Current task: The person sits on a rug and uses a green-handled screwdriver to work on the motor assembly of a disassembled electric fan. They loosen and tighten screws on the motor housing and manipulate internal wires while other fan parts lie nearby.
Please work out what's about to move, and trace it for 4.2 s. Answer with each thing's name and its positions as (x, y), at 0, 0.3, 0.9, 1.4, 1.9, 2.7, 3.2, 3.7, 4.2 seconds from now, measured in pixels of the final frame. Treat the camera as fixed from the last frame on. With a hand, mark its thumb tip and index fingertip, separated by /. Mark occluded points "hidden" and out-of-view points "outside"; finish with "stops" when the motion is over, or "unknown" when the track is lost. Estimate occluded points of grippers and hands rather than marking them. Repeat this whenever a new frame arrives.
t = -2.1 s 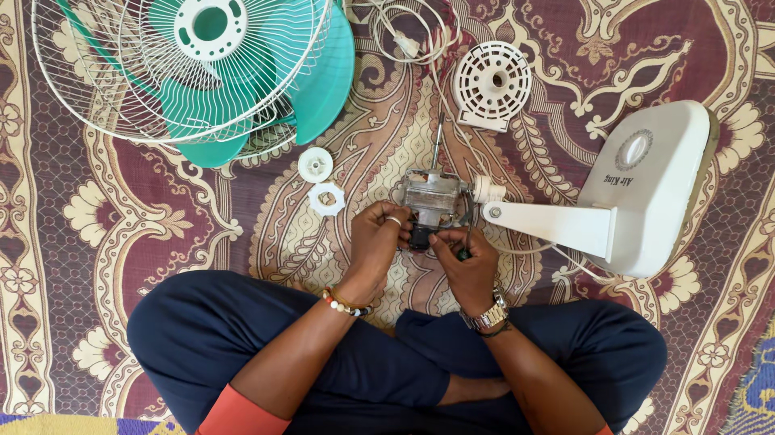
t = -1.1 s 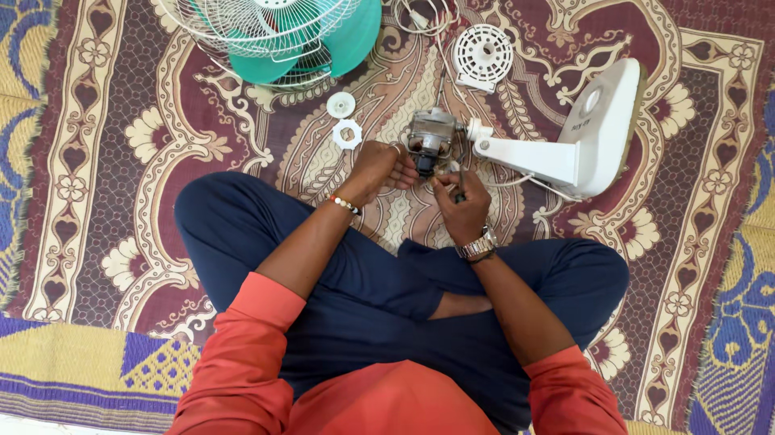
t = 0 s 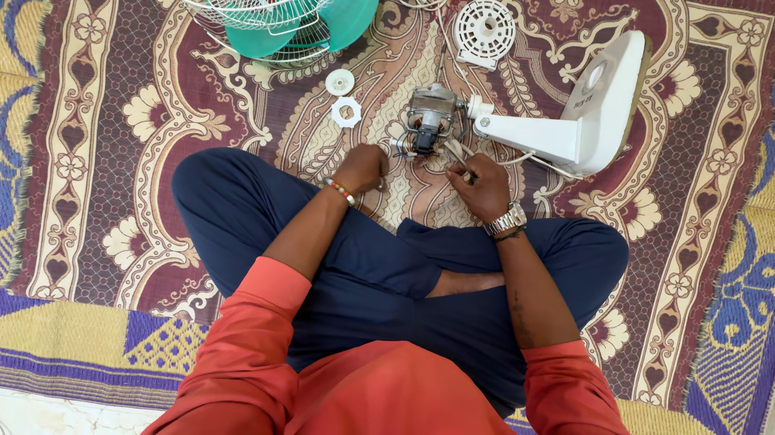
green-handled screwdriver: (464, 170) (465, 171) (464, 172) (463, 171) (461, 170) (434, 186) (450, 173) (457, 168) (463, 172)
left hand: (380, 188)/(381, 176) (385, 178)/(386, 179) (362, 141)/(365, 139) (358, 138)/(360, 142) (355, 139)/(364, 133) (406, 137)/(405, 135) (411, 140)/(407, 135) (411, 145)/(405, 143) (403, 151)/(403, 148)
right hand: (449, 174)/(458, 173) (449, 174)/(458, 173) (448, 175)/(458, 175) (448, 176)/(456, 175) (446, 176)/(455, 175) (429, 191)/(435, 189) (446, 186)/(437, 177) (467, 147)/(454, 153) (466, 152)/(457, 147)

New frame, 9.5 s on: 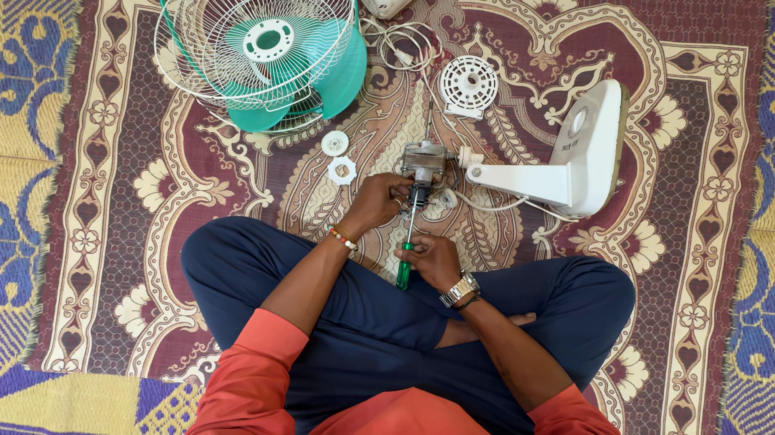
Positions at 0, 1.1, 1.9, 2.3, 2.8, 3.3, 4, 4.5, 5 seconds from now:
left hand: (396, 203)/(410, 183) (400, 206)/(410, 184) (419, 224)/(407, 229) stops
right hand: (398, 253)/(402, 247) (395, 254)/(409, 248) (399, 252)/(409, 245) (401, 260)/(395, 249) (396, 262)/(399, 258) (395, 267)/(388, 256) (392, 268)/(392, 263) (394, 268)/(388, 258) (397, 267)/(390, 257)

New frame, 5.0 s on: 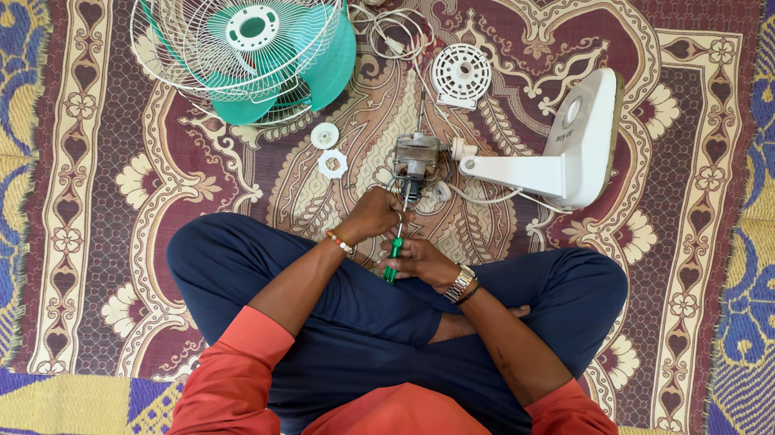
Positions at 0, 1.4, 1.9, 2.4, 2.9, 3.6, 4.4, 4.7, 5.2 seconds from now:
right hand: (389, 261)/(383, 251) (392, 258)/(392, 252) (393, 251)/(404, 249) (389, 259)/(392, 253) stops

